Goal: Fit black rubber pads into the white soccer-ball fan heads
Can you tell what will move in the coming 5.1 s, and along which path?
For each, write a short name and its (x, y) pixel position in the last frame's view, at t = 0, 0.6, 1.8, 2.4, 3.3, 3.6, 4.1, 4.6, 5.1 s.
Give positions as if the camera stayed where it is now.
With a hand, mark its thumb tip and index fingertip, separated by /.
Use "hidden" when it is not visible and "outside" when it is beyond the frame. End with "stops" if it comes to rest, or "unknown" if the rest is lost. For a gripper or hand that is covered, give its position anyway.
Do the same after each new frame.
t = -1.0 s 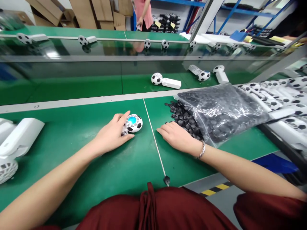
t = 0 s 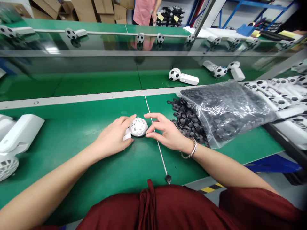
white soccer-ball fan: (132, 130) (132, 130) (128, 128) (127, 126) (128, 124) (128, 124) (129, 125) (136, 122) (138, 122)
black rubber pad: (145, 134) (138, 134) (133, 132) (130, 133) (130, 132) (131, 132) (131, 135) hidden hidden
black rubber pad: (168, 179) (168, 179) (172, 182) (147, 133) (144, 132) (142, 133) (142, 134) (137, 138) (135, 138)
left hand: (133, 138)/(136, 117) (141, 136)/(140, 118) (131, 135)/(134, 116) (125, 129)/(142, 118) (144, 137)/(141, 117) (143, 135)/(141, 118) (144, 139)/(142, 119) (142, 141)/(149, 123) (145, 140)/(147, 122)
right hand: (147, 135)/(148, 135) (140, 135)/(143, 130) (178, 187)/(169, 178) (150, 135)/(148, 136) (147, 132)/(145, 133) (144, 132)/(146, 133) (158, 120)/(162, 121) (168, 126)/(167, 128) (149, 138)/(148, 138)

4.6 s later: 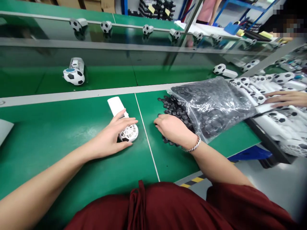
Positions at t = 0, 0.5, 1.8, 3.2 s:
white soccer-ball fan: (124, 123) (127, 122) (129, 122) (136, 124)
black rubber pad: hidden (136, 138) (122, 137) (121, 139)
left hand: (131, 142)/(138, 123) (135, 141)/(136, 122) (124, 140)/(132, 123) (129, 140)/(135, 123)
right hand: (158, 125)/(157, 127) (138, 139)/(137, 139) (159, 116)/(160, 116) (136, 135)/(134, 136)

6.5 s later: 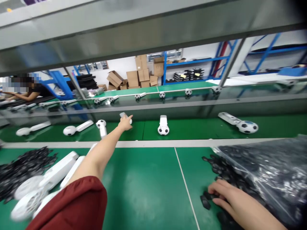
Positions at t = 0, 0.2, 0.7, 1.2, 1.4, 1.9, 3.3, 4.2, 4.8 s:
white soccer-ball fan: (127, 119) (129, 119) (147, 176) (156, 201) (157, 197) (170, 204) (169, 194) stops
black rubber pad: hidden hidden (208, 193) (200, 193) (194, 199) (186, 221) (180, 203) (177, 211) (174, 210)
black rubber pad: hidden hidden hidden hidden hidden hidden (199, 205) (194, 215) (192, 217)
left hand: (133, 125)/(132, 120) (135, 126)/(135, 121) (134, 191)/(159, 182) (169, 222)/(168, 179) (168, 215)/(168, 181) (188, 223)/(183, 185) (177, 202)/(180, 178) (193, 218)/(188, 189) (190, 220)/(188, 190)
right hand: (216, 195)/(212, 197) (219, 196)/(213, 197) (210, 189)/(203, 189) (203, 195)/(201, 195) (198, 203)/(197, 203) (188, 224)/(195, 226) (201, 206)/(198, 206) (195, 217)/(196, 205) (193, 219)/(190, 196)

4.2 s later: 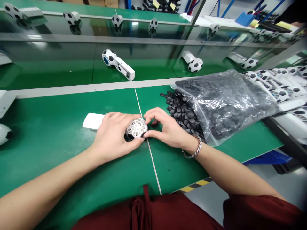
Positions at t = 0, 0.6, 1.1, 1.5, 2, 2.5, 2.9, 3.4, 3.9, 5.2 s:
white soccer-ball fan: (124, 126) (124, 126) (123, 126) (123, 125) (122, 125) (130, 123) (131, 124) (132, 123) (132, 123) (139, 126)
black rubber pad: (143, 135) (141, 136) (141, 136) (141, 136) (135, 139) (127, 142) (126, 142) hidden hidden hidden
black rubber pad: hidden hidden hidden hidden (153, 129) (153, 125) (142, 142) (139, 138) (137, 139) hidden
left hand: (142, 137)/(141, 119) (140, 139)/(141, 119) (141, 139)/(141, 119) (141, 137)/(141, 119) (134, 143)/(141, 120) (130, 143)/(145, 125) (139, 145)/(144, 126) (140, 140)/(145, 128) (138, 143)/(144, 127) (139, 140)/(141, 123)
right hand: (144, 136)/(146, 127) (142, 138)/(142, 122) (142, 137)/(142, 128) (142, 137)/(145, 132) (156, 121)/(158, 121) (155, 127)/(149, 127) (148, 139)/(145, 143) (140, 136)/(144, 127) (158, 119)/(156, 119) (141, 137)/(141, 136)

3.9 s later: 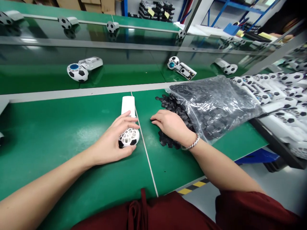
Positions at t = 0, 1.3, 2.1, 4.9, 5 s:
white soccer-ball fan: (129, 126) (133, 130) (129, 129) (152, 57) (152, 57)
white soccer-ball fan: hidden hidden hidden (106, 123) (113, 126)
left hand: (135, 146)/(140, 130) (136, 143)/(138, 126) (134, 143)/(139, 130) (121, 137)/(120, 123) (129, 134)/(121, 123)
right hand: (154, 121)/(152, 121) (137, 140)/(137, 138) (133, 141)/(139, 136) (155, 121)/(154, 120) (156, 119)/(154, 119)

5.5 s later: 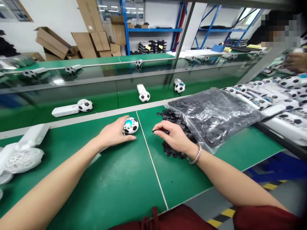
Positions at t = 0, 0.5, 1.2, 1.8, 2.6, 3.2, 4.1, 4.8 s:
white soccer-ball fan: (123, 132) (132, 138) (136, 141) (131, 141) (131, 136) (131, 136) (135, 134) (135, 135)
black rubber pad: (153, 132) (152, 133) (143, 144) (139, 146) (134, 144) (133, 145) hidden hidden
black rubber pad: hidden hidden hidden hidden (151, 136) (143, 145) (139, 150) (136, 150)
left hand: (134, 133)/(129, 117) (136, 143)/(138, 127) (143, 146)/(143, 130) (133, 143)/(143, 131) (129, 138)/(144, 131) (146, 149)/(144, 130) (142, 152)/(147, 133) (139, 151)/(147, 136)
right hand: (156, 132)/(154, 132) (153, 134)/(153, 134) (143, 146)/(146, 138) (162, 126)/(163, 126) (152, 136)/(151, 136) (145, 145)/(145, 144) (161, 135)/(161, 134) (154, 134)/(151, 132)

